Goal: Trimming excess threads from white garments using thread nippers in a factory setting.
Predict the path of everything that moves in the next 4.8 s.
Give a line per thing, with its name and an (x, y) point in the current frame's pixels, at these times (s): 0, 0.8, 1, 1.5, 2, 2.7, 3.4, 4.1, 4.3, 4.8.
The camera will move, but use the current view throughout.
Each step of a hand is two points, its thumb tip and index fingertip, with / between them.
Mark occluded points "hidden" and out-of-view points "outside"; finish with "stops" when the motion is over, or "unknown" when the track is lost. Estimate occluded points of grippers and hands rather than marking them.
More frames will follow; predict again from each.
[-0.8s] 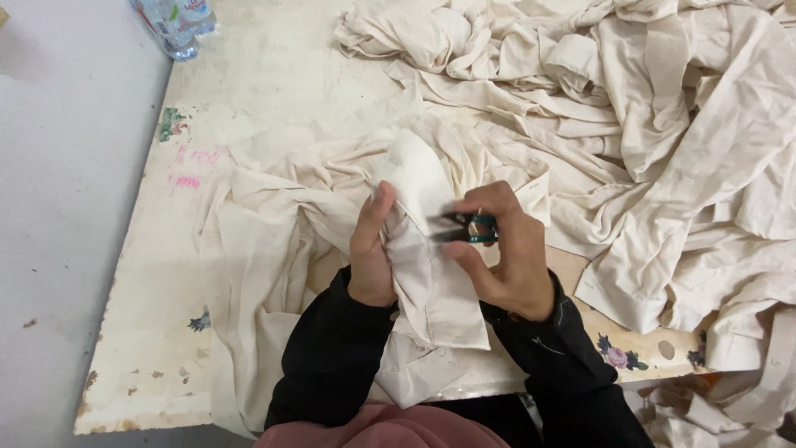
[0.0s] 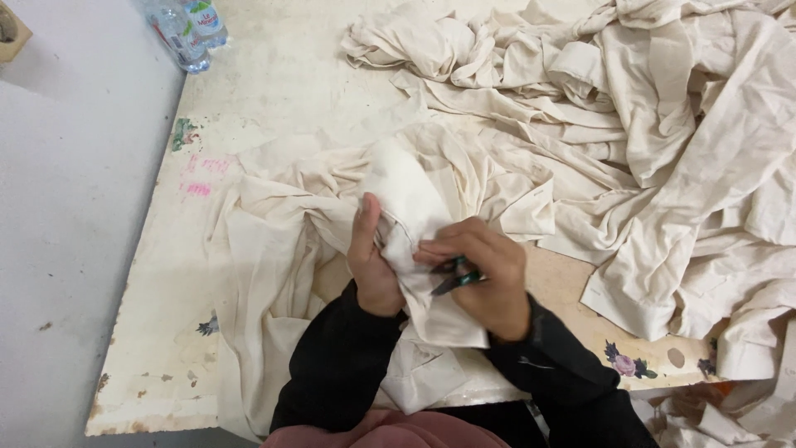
white shirt: (408, 234) (398, 236) (393, 230) (432, 210) (410, 215) (420, 234) (418, 234) (404, 233) (407, 233) (411, 233)
black and green thread nippers: (455, 274) (464, 260) (515, 238) (535, 219) (490, 261) (612, 266) (493, 237) (471, 240) (454, 255) (465, 255)
left hand: (366, 196)/(402, 171) (359, 201)/(374, 172) (345, 188)/(367, 154) (434, 225)/(435, 199) (417, 211)/(425, 189) (388, 200)/(397, 173) (389, 213)/(399, 187) (370, 196)/(392, 167) (373, 201)/(386, 175) (372, 208)/(380, 183)
right hand: (417, 258)/(421, 248) (422, 237)/(421, 241) (430, 227)/(429, 202) (490, 198)/(483, 207) (439, 236)/(442, 229) (571, 291)/(546, 301) (454, 229)/(454, 258) (452, 249)/(465, 221) (432, 263)/(438, 240) (424, 249)/(439, 226)

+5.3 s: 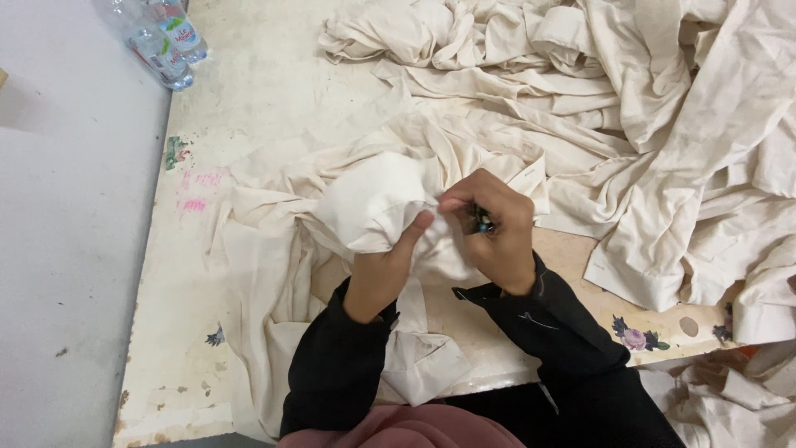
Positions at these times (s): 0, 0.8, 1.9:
black and green thread nippers: (481, 221) (471, 228) (450, 229)
left hand: (428, 211)/(413, 191) (398, 231)/(405, 208) (402, 229)/(395, 193)
right hand: (442, 201)/(439, 209) (443, 257)/(448, 211) (449, 231)/(446, 216)

